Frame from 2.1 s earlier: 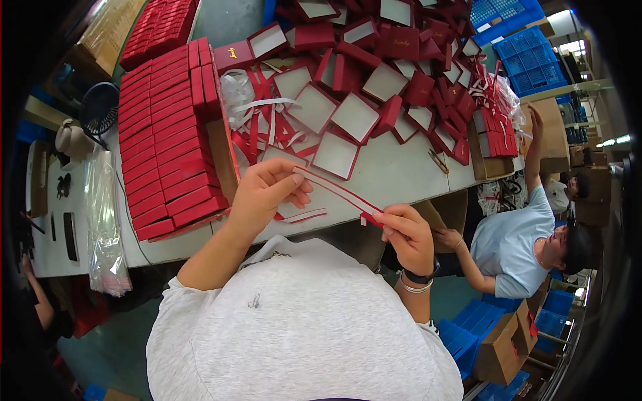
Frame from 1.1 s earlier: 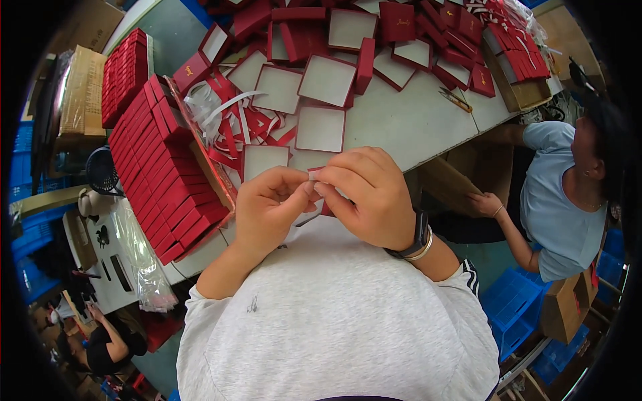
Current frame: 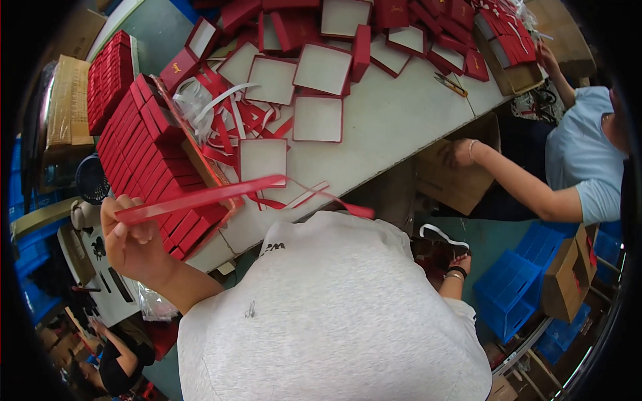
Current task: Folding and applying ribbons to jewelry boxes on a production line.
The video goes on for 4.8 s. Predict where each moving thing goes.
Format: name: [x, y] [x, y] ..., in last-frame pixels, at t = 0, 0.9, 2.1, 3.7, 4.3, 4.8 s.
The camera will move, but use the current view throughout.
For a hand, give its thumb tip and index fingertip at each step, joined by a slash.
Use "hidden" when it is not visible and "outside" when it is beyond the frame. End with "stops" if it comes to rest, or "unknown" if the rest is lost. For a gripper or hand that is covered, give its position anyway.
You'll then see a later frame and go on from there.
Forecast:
red jewelry box lid with gold lettering: [263, 161] [263, 161] [318, 164] [234, 151] [261, 179] [322, 197]
red adhesive ribbon: [236, 190] [293, 257] [460, 214] [482, 232] [399, 242] [419, 199]
left hand: [121, 228]/[123, 224] [264, 285]/[254, 271] [304, 167]/[288, 159] [257, 206]/[260, 192] [292, 241]/[277, 202] [316, 259]/[325, 201]
right hand: [465, 247]/[462, 250] [448, 210]/[441, 204] [543, 247]/[538, 234] [535, 244]/[526, 229] [432, 253]/[430, 240] [432, 194]/[416, 192]

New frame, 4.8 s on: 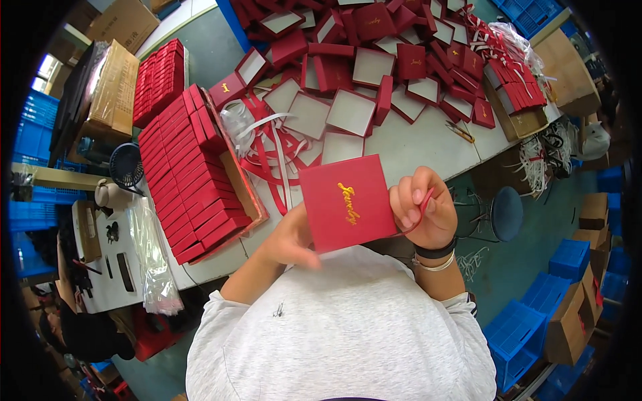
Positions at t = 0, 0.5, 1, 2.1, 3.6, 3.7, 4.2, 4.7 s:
red jewelry box lid with gold lettering: [347, 203] [317, 174] [315, 180] [301, 184] [266, 166] [249, 167] [218, 155] outside
red adhesive ribbon: [422, 208] [361, 231] [360, 225] [363, 218] [358, 195] [336, 195] [302, 193] [326, 277]
left hand: [334, 256]/[348, 210] [320, 218]/[321, 195] [326, 224]/[330, 209] [332, 225]/[325, 206] [268, 208]/[256, 185] [255, 207]/[240, 183] [180, 237]/[157, 200] unknown
right hand: [432, 202]/[420, 203] [369, 234]/[375, 230] [357, 228]/[367, 223] [349, 221]/[365, 209] [387, 220]/[387, 195] [384, 218]/[382, 190] [311, 244]/[308, 212] [352, 191]/[346, 182]

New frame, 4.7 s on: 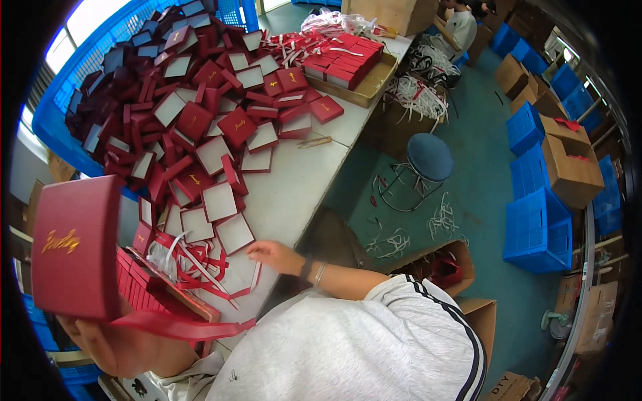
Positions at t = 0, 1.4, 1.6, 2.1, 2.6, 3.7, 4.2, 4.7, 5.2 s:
red jewelry box lid with gold lettering: [76, 247] [150, 268] [148, 269] [151, 269] [169, 264] [190, 266] [196, 269] [186, 256] [162, 287]
red adhesive ribbon: [181, 327] [204, 271] [203, 275] [206, 272] [216, 263] [223, 252] [231, 270] [216, 287] [209, 283]
left hand: [83, 325]/[55, 296] [172, 291]/[154, 273] [169, 291]/[154, 275] [173, 290]/[156, 275] [177, 292]/[167, 273] [182, 295]/[180, 274] [164, 286]/[179, 263] [167, 287]/[177, 267] [198, 319]/[168, 298]
right hand: [254, 257]/[248, 254] [233, 281]/[227, 265] [230, 266]/[223, 260] [239, 265]/[232, 256] [245, 233]/[241, 228] [232, 237]/[234, 231] [237, 273]/[236, 267] [227, 287]/[223, 280] [228, 294]/[199, 256]

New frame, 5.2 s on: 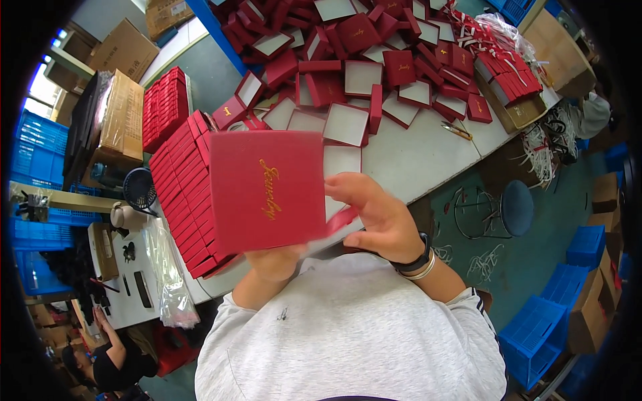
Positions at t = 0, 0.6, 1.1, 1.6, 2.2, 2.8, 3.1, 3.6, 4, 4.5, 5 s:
red jewelry box lid with gold lettering: [268, 189] [242, 164] [247, 160] [283, 172] [294, 179] [291, 185] [293, 182] [292, 185] [286, 189] [303, 171] [318, 194]
red adhesive ribbon: [339, 220] [320, 192] [331, 186] [350, 181] [358, 156] [341, 152] [332, 153] [325, 161] [323, 181] [328, 181] [343, 217]
left hand: [296, 252]/[268, 207] [262, 207]/[235, 175] [231, 193]/[228, 165] [264, 208]/[264, 172] [271, 217]/[280, 179] [243, 214]/[273, 183] [240, 195]/[269, 175] [236, 198]/[269, 176] [241, 190]/[272, 169] [250, 173]/[282, 156] [256, 183]/[286, 157]
right hand: [348, 241]/[341, 181] [341, 203]/[338, 191] [398, 180]/[399, 170] [405, 149]/[406, 142] [381, 133]/[382, 127] [345, 127]/[345, 124] [332, 128]/[331, 121] [317, 132]/[317, 126] [328, 143]/[323, 137] [350, 173]/[350, 167] [363, 222]/[367, 213]

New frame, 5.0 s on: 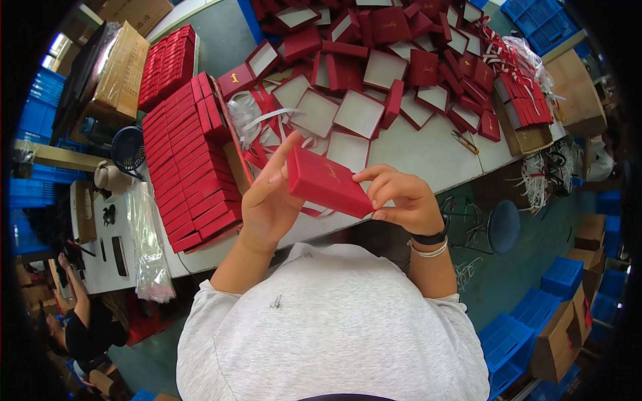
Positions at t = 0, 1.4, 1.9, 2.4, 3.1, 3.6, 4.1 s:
red jewelry box lid with gold lettering: [329, 182] [313, 203] [319, 187] [306, 183] [309, 180] [326, 188] [337, 201]
red adhesive ribbon: [351, 212] [355, 240] [368, 211] [353, 197] [377, 208] [393, 191] [381, 198]
left hand: [263, 160]/[298, 136] [249, 180]/[306, 165] [300, 199]/[303, 171] [274, 191]/[290, 164] [273, 190]/[289, 163] [296, 191]/[313, 169] [305, 213]/[323, 181]
right hand: [371, 221]/[377, 212] [357, 247]/[362, 241] [373, 214]/[378, 209] [386, 205]/[428, 145] [383, 220]/[392, 206] [390, 194]/[403, 186] [380, 205]/[382, 197]

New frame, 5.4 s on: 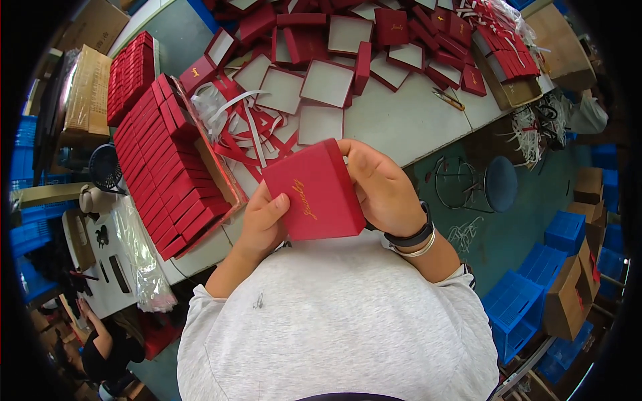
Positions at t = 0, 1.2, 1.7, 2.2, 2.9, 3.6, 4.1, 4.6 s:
red jewelry box lid with gold lettering: [313, 191] [295, 155] [293, 157] [323, 186] [308, 168] [221, 199] [198, 145] [197, 145]
left hand: [280, 196]/[297, 167] [320, 208]/[229, 128] [320, 200]/[223, 140] [320, 216]/[243, 180] [281, 213]/[261, 198] [226, 225]/[186, 182] [176, 247]/[162, 231] [172, 250]/[163, 238]
right hand: [350, 166]/[324, 149] [363, 153]/[333, 142] [343, 179]/[348, 149] [341, 231]/[361, 113] [311, 223]/[343, 123] [247, 233]/[235, 154] [220, 165]/[186, 110] [214, 164]/[179, 128]

